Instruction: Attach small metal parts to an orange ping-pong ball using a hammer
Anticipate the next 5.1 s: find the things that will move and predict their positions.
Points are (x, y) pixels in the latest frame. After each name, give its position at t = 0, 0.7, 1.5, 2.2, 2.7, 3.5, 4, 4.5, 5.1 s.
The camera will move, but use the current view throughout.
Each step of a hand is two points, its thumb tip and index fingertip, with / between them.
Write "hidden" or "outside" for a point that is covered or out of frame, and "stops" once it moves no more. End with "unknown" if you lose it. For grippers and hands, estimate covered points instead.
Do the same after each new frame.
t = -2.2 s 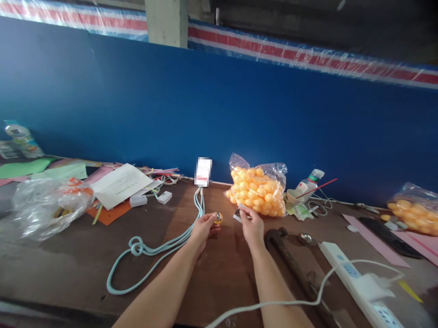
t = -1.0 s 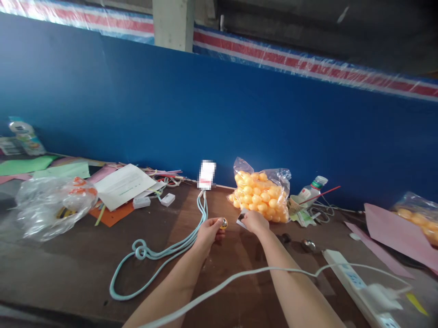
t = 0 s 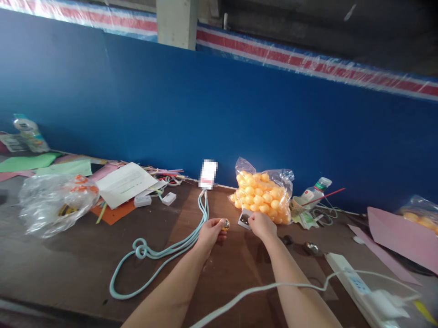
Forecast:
orange ping-pong ball with metal tacks: (225, 225) (222, 222) (202, 213) (204, 212) (204, 214) (217, 218) (219, 219) (220, 220) (222, 222)
left hand: (226, 219)/(226, 222) (221, 217)/(222, 220) (199, 208)/(200, 211) (199, 207)/(200, 210) (201, 208)/(202, 210) (214, 214)/(217, 216) (216, 215)/(219, 218) (218, 216)/(220, 219) (221, 218)/(222, 222)
right hand: (252, 219)/(251, 223) (233, 219)/(232, 219) (228, 213)/(225, 213) (212, 219)/(210, 217) (210, 218)/(209, 219) (232, 222)/(231, 224) (232, 225)/(230, 228) (233, 224)/(233, 228) (230, 226)/(228, 227)

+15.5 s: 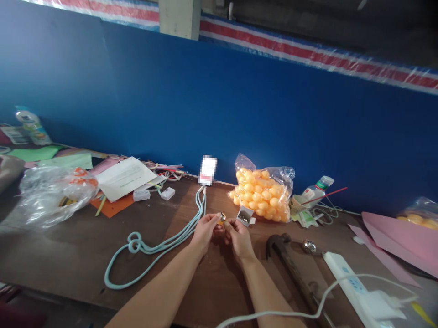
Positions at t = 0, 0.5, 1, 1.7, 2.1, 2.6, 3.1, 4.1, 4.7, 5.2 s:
claw hammer with wooden handle: (292, 267) (292, 267) (292, 267) (292, 267) (292, 267) (292, 267) (292, 267) (288, 268) (251, 258) (244, 255)
right hand: (226, 222)/(226, 224) (226, 221)/(228, 225) (231, 219)/(228, 224) (225, 221)/(227, 221) (230, 220)/(226, 219) (226, 221)/(226, 219) (243, 212)/(243, 210) (294, 278)/(297, 279) (255, 271)/(246, 269) (247, 270)/(240, 268)

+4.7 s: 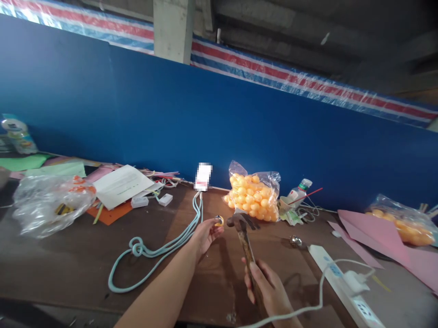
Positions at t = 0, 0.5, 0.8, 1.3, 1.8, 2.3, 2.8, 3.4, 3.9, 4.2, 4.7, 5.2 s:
claw hammer with wooden handle: (248, 252) (241, 250) (238, 250) (240, 249) (248, 248) (281, 260) (282, 258) stops
left hand: (219, 219)/(219, 220) (219, 219)/(216, 222) (219, 219)/(218, 221) (218, 217)/(217, 221) (217, 217)/(218, 220) (216, 217)/(218, 220) (216, 217)/(221, 219) (215, 216)/(216, 211) (216, 215)/(220, 214) stops
right hand: (251, 263)/(244, 263) (245, 262)/(238, 263) (244, 262)/(236, 263) (244, 262)/(237, 261) (252, 263)/(248, 268) (288, 272)/(289, 271) (283, 262)/(285, 254) (225, 212)/(220, 208) (226, 218)/(220, 212) (224, 221)/(221, 212) stops

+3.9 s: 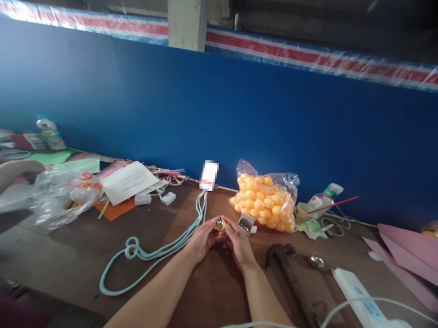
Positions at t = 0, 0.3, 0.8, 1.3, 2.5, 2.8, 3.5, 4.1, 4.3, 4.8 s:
left hand: (217, 220)/(222, 219) (218, 222)/(222, 219) (219, 222)/(223, 219) (220, 223)/(224, 219) (220, 222)/(221, 221) (220, 221)/(222, 217) (227, 231)/(226, 215) (223, 224)/(222, 213) stops
right hand: (227, 225)/(223, 217) (225, 228)/(223, 217) (224, 229)/(222, 218) (224, 228)/(222, 219) (249, 221)/(247, 221) (246, 226)/(249, 226) (247, 227)/(250, 227) (250, 228)/(251, 227) (251, 224)/(251, 229) (252, 222)/(251, 221)

